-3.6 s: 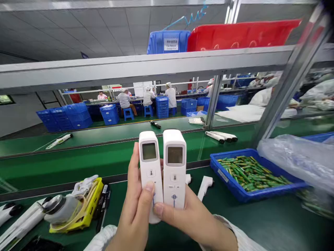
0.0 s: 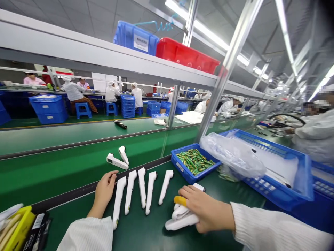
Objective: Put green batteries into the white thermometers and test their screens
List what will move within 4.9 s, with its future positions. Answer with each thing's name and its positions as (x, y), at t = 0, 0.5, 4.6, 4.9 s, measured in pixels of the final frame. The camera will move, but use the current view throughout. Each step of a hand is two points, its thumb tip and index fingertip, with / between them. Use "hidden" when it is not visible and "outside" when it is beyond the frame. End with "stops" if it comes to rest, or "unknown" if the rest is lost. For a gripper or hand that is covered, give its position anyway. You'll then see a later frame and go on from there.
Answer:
white thermometer: (118, 201) (118, 200) (121, 174) (109, 171)
white thermometer: (165, 186) (165, 186) (146, 164) (131, 163)
white thermometer: (182, 222) (215, 209) stops
white thermometer: (182, 211) (208, 191) stops
white thermometer: (194, 191) (207, 185) stops
left hand: (115, 174)/(118, 173) (124, 193)/(118, 181) (121, 162)/(93, 145) (129, 160)/(82, 145)
right hand: (197, 225)/(180, 207) (179, 195)/(174, 188) (144, 169)/(131, 165) (135, 173)/(121, 176)

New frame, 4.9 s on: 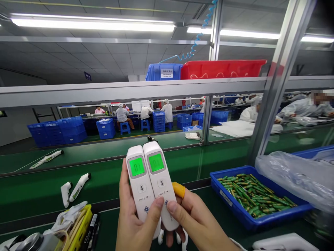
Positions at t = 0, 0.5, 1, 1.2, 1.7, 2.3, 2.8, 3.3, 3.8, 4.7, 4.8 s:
white thermometer: (142, 190) (135, 193) (137, 193) (138, 193) (142, 194) (149, 193) (140, 190) (141, 189) (153, 186) (188, 168) (184, 171)
white thermometer: (161, 185) (153, 190) (157, 190) (159, 190) (162, 191) (169, 188) hidden (160, 190) (165, 181) (181, 171) (177, 173)
white thermometer: hidden hidden hidden hidden hidden hidden (161, 233) (161, 233) (161, 233) (165, 215) (164, 215)
left hand: (159, 183)/(124, 163) (150, 186)/(119, 165) (157, 184)/(123, 164) (157, 184)/(123, 165) (160, 184)/(126, 165) (145, 182)/(131, 165) (139, 180)/(124, 162) (141, 179)/(126, 162) (141, 175)/(135, 160) (168, 222)/(170, 216) (167, 221)/(169, 217)
right hand: (166, 199)/(153, 198) (157, 210)/(146, 195) (143, 229)/(139, 200) (143, 229)/(138, 201) (141, 231)/(139, 202) (153, 218)/(150, 197) (164, 193)/(153, 196) (162, 196)/(151, 196) (162, 186)/(155, 186) (184, 179)/(185, 176) (181, 195)/(184, 188)

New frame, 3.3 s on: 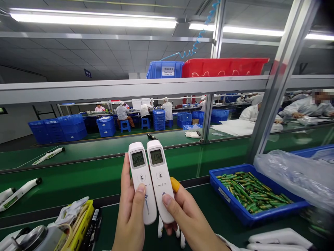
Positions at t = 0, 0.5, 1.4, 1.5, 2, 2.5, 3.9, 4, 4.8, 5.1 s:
white thermometer: (142, 183) (154, 181) (187, 165) (184, 167) stops
white thermometer: (161, 181) (166, 175) (180, 168) (177, 170) stops
white thermometer: (160, 229) (160, 229) (165, 210) (164, 210) (156, 181) (160, 187) (162, 195) stops
white thermometer: (183, 239) (183, 239) (183, 239) (183, 239) (187, 193) hidden (186, 189) (187, 190) stops
left hand: (141, 175)/(127, 159) (142, 171)/(136, 157) (167, 217)/(169, 211) (167, 215)/(169, 212) (156, 177)/(150, 167) (158, 175)/(165, 177) (165, 196)/(139, 158) (162, 194)/(137, 160) (160, 193)/(138, 162) (155, 194)/(137, 162)
right hand: (162, 191)/(151, 191) (163, 182)/(155, 182) (183, 176)/(184, 173) (181, 191)/(184, 185) (185, 196)/(186, 192) (187, 160)/(180, 164) (182, 198)/(170, 186) (189, 195)/(174, 200) (183, 196)/(169, 181) (185, 193)/(172, 174)

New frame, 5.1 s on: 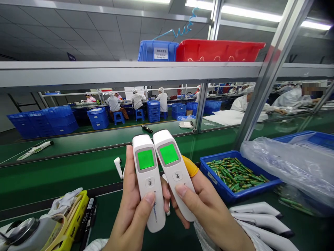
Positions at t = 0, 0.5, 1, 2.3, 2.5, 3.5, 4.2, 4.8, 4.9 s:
white thermometer: (149, 183) (141, 180) (123, 181) (132, 181) (132, 180) (132, 176) (126, 171) (140, 163) (145, 158)
white thermometer: (175, 176) (167, 173) (147, 173) (157, 175) (155, 175) (154, 174) (149, 169) (155, 168) (160, 158)
left hand: (146, 181)/(128, 151) (147, 175)/(125, 148) (146, 173)/(112, 148) (153, 174)/(118, 150) (152, 173)/(118, 148) (134, 173)/(117, 147) (127, 169)/(107, 144) (135, 160)/(124, 145) (140, 158)/(131, 146)
right hand: (175, 179)/(163, 162) (170, 186)/(157, 179) (148, 200)/(142, 189) (139, 218)/(132, 197) (142, 209)/(131, 187) (151, 192)/(148, 202) (157, 179)/(148, 176) (154, 176)/(146, 176) (157, 165)/(150, 166)

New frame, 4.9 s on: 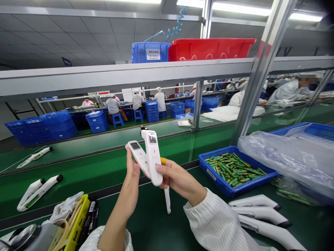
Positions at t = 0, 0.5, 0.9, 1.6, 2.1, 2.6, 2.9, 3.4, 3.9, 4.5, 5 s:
white thermometer: (140, 159) (160, 155) (174, 152) (105, 178) stops
white thermometer: (153, 158) (179, 151) (170, 158) (95, 181) stops
white thermometer: (168, 199) (167, 190) (160, 178) (151, 185) (143, 179) (149, 185) (150, 185) (153, 187) (151, 182) (148, 178) (152, 172)
left hand: (138, 159)/(129, 147) (171, 196)/(174, 190) (163, 177)/(159, 164) (157, 174)/(164, 167) (138, 172)/(126, 148) (150, 184)/(122, 148) (149, 185)/(123, 149) (146, 188)/(122, 149) (144, 184)/(118, 149) (140, 178)/(111, 149) (137, 178)/(110, 149)
right hand: (155, 165)/(148, 166) (181, 159)/(181, 158) (180, 162)/(176, 156) (174, 148)/(172, 146) (159, 205)/(158, 207) (150, 221)/(152, 217) (148, 216)/(150, 216) (152, 218)/(150, 219) (149, 212)/(156, 216) (143, 219)/(144, 206) (203, 157)/(199, 159)

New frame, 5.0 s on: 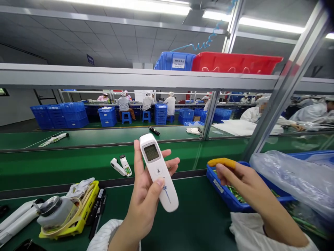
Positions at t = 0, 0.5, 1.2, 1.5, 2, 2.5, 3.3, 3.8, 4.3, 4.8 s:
white thermometer: (159, 172) (168, 176) (135, 171) (126, 161) (114, 166) stops
white thermometer: (269, 248) (269, 248) (269, 248) (269, 248) (274, 248) (234, 211) (166, 188) (167, 176) (170, 173) (189, 178)
green battery: hidden hidden hidden hidden hidden hidden (173, 210) (174, 199) (173, 202) (190, 199)
green battery: hidden hidden hidden hidden hidden hidden hidden (203, 210) (175, 208) (187, 200)
left hand: (158, 170)/(135, 142) (168, 177)/(147, 146) (153, 174)/(146, 161) (143, 167)/(140, 156) outside (229, 198)/(221, 196) (144, 164)/(162, 166) (142, 157)/(162, 163) (148, 158)/(166, 166) (186, 162)/(181, 153)
right hand: (216, 165)/(209, 166) (234, 194)/(230, 177) (230, 179)/(231, 180) (234, 173)/(234, 175) (238, 171)/(238, 173) (242, 167)/(244, 172) (173, 216)/(176, 226) (195, 213)/(198, 190) (174, 222)/(173, 206) (215, 173)/(208, 172)

